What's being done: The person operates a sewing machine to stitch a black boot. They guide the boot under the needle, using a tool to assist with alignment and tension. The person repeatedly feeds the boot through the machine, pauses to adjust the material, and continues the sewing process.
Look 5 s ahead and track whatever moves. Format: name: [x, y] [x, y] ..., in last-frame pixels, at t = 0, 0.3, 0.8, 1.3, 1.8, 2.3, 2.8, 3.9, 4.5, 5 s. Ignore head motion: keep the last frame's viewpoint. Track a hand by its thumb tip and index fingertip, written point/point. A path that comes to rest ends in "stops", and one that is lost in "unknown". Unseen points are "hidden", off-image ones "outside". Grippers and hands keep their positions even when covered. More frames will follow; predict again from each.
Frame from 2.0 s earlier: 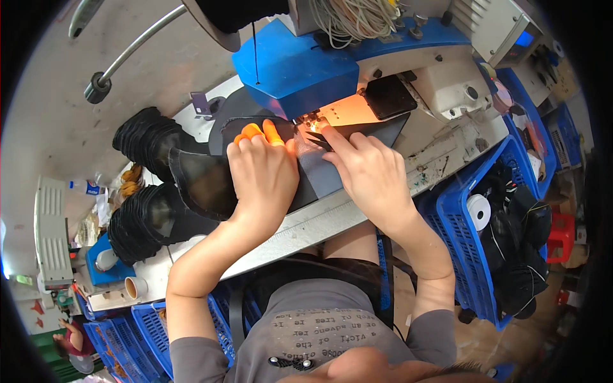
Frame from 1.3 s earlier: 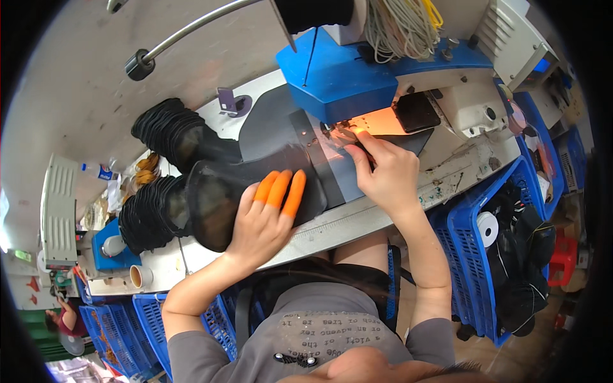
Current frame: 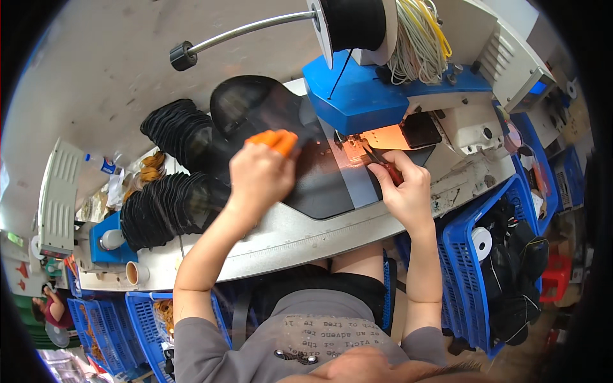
red-handled thread snips: [381, 162] [374, 170] [363, 165] [364, 165] [385, 173] [384, 174] [381, 174] [365, 186] [367, 188] [390, 185]
black boot upper: [261, 123] [284, 140] [276, 140] [278, 127] [277, 117] [275, 123] [286, 156] [287, 142] [284, 134] [277, 127]
left hand: [291, 150]/[286, 141] [330, 184]/[333, 162] [327, 168]/[333, 150] [325, 160]/[335, 144] [314, 158]/[328, 144] [310, 163]/[319, 148] [330, 172]/[329, 152] [323, 179]/[331, 155] [315, 168]/[332, 149] [311, 158]/[330, 142]
right hand: [374, 165]/[376, 156] [372, 172]/[369, 158] [359, 162]/[359, 147] [356, 159]/[354, 142] [379, 163]/[378, 154] [384, 172]/[376, 154] [384, 172]/[376, 155] [370, 185]/[356, 167] [371, 186]/[357, 165] [389, 181]/[377, 160]

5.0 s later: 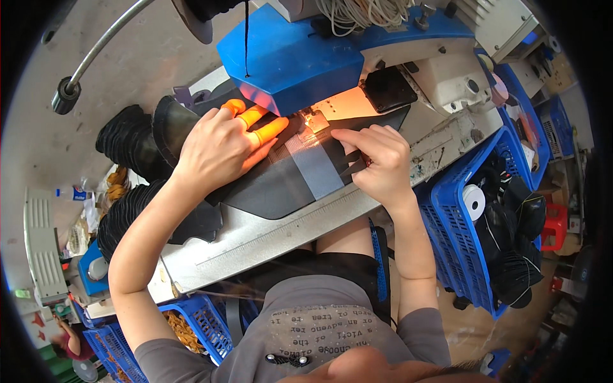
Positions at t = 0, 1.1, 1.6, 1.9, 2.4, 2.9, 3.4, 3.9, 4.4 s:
red-handled thread snips: [359, 161] [351, 155] [312, 130] [304, 125] [323, 133] [330, 135] [326, 129] [329, 134] [330, 133]
black boot upper: [206, 123] [228, 177] [217, 187] [214, 193] [208, 200] [203, 198] [185, 191] [165, 203] [181, 215]
left hand: [261, 144]/[279, 120] [292, 139]/[276, 139] [285, 153]/[269, 139] [289, 164]/[273, 148] [283, 219]/[282, 191] [253, 220]/[259, 197] [221, 194]/[235, 201] [213, 217]/[211, 202] [227, 184]/[211, 167]
right hand: [358, 155]/[338, 134] [348, 153]/[335, 132] [322, 142]/[327, 127] [314, 135]/[321, 128] [318, 138]/[323, 118] [318, 136]/[327, 118] stops

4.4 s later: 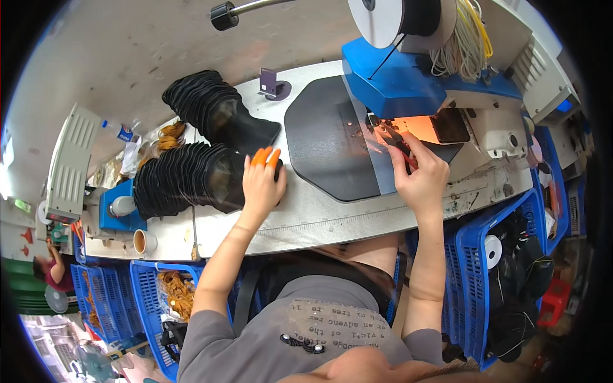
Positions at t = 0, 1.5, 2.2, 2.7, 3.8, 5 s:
red-handled thread snips: [400, 146] [390, 151] [389, 151] [413, 164] [406, 164] [408, 164]
black boot upper: [239, 179] [265, 169] stops
black boot upper: [237, 125] [304, 121] [309, 103] [305, 100] [311, 128] [310, 149]
left hand: [285, 169]/[276, 149] [358, 159]/[360, 137] [354, 147]/[362, 126] [339, 142]/[350, 131] [347, 154]/[350, 137] [366, 140]/[353, 126]
right hand: [394, 146]/[400, 136] [383, 152]/[389, 135] [382, 149]/[384, 133] [405, 152]/[406, 143] [410, 160]/[405, 147] [407, 159]/[404, 146]

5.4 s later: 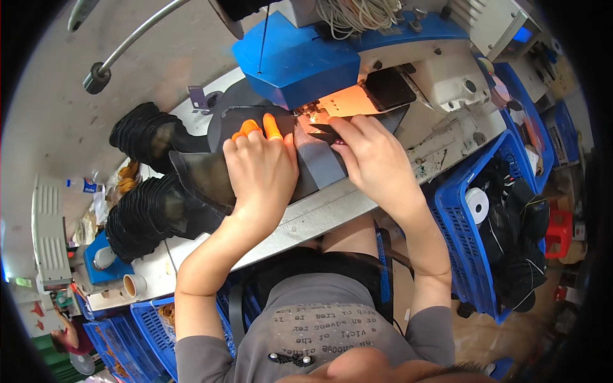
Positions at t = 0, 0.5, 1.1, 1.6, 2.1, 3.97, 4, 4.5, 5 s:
red-handled thread snips: [329, 134] [312, 127] [327, 135] [330, 133] [333, 132] [327, 145] [327, 143] [324, 134] [324, 136]
black boot upper: [222, 161] [222, 170] [219, 192] [187, 172] [161, 190] [192, 205] stops
black boot upper: [175, 140] [175, 140] [175, 140] [175, 140] [175, 140] [226, 136] [226, 135] [226, 112] [228, 101]
left hand: [286, 139]/[267, 136] [288, 151]/[270, 143] [277, 214]/[279, 183] [191, 195]/[198, 180] [194, 200]/[181, 187] [289, 166]/[297, 141] [289, 164]/[297, 139] [279, 144]/[293, 123] [274, 138]/[288, 119]
right hand: [340, 149]/[337, 123] [327, 137]/[326, 125] [326, 142]/[327, 119] [330, 139]/[330, 116] [331, 138]/[331, 118] [329, 152]/[320, 131] [327, 150]/[320, 129] [316, 132]/[317, 116] [314, 132]/[310, 116]

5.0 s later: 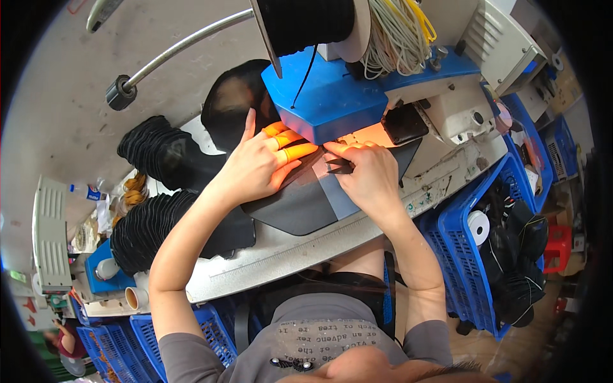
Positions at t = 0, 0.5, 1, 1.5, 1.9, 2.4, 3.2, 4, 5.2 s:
red-handled thread snips: [342, 166] [370, 178] [367, 178] [364, 177] [364, 178] [365, 178] [359, 173] [336, 155] [348, 158]
black boot upper: [249, 124] [252, 115] [255, 128] [274, 168] [267, 154] [259, 146] [264, 166] [257, 207] [195, 226]
left hand: [293, 165]/[307, 147] [290, 159]/[300, 143] [293, 161]/[296, 146] [291, 181]/[302, 161] [290, 179]/[300, 163] [291, 162]/[294, 142] [300, 150]/[288, 146] [301, 195]/[298, 166] [222, 216]/[217, 196]
right hand: [333, 161]/[329, 145] [360, 164]/[359, 155] [359, 165]/[358, 156] [364, 171]/[358, 159] [366, 174]/[359, 161] [365, 173]/[359, 162] [361, 178]/[357, 160] [341, 163]/[345, 152] [345, 163]/[350, 147]

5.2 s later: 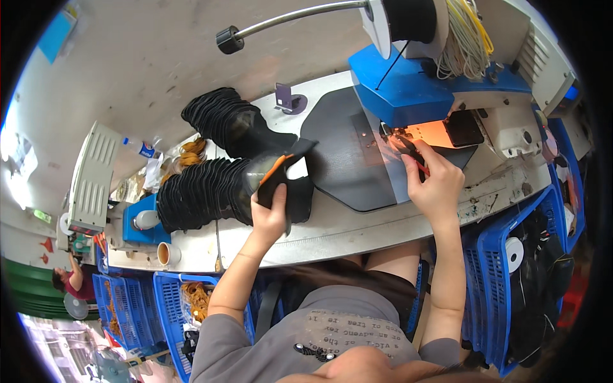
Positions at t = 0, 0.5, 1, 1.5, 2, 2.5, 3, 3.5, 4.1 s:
red-handled thread snips: [411, 151] [413, 153] [414, 152] [421, 157] [409, 166] [404, 159] [417, 166] [427, 173] [424, 171]
black boot upper: [275, 169] [268, 194] [276, 193] stops
black boot upper: [253, 133] [253, 133] [255, 134] [319, 104] [333, 135] [327, 124] [328, 110] [328, 111] [338, 147]
left hand: [283, 185]/[282, 165] [320, 205]/[304, 179] [291, 144]/[289, 143] [336, 137]/[339, 126] [373, 176]/[379, 157] [372, 162]/[380, 143] [366, 157]/[376, 138] [364, 156]/[373, 136] [378, 163]/[375, 144]
right hand: [408, 155]/[414, 142] [408, 156]/[415, 142] [407, 155]/[413, 144] [415, 158]/[420, 149] [410, 172]/[410, 152] [394, 153]/[401, 141] [406, 152]/[408, 145] [417, 156]/[419, 153] [417, 157]/[419, 153]

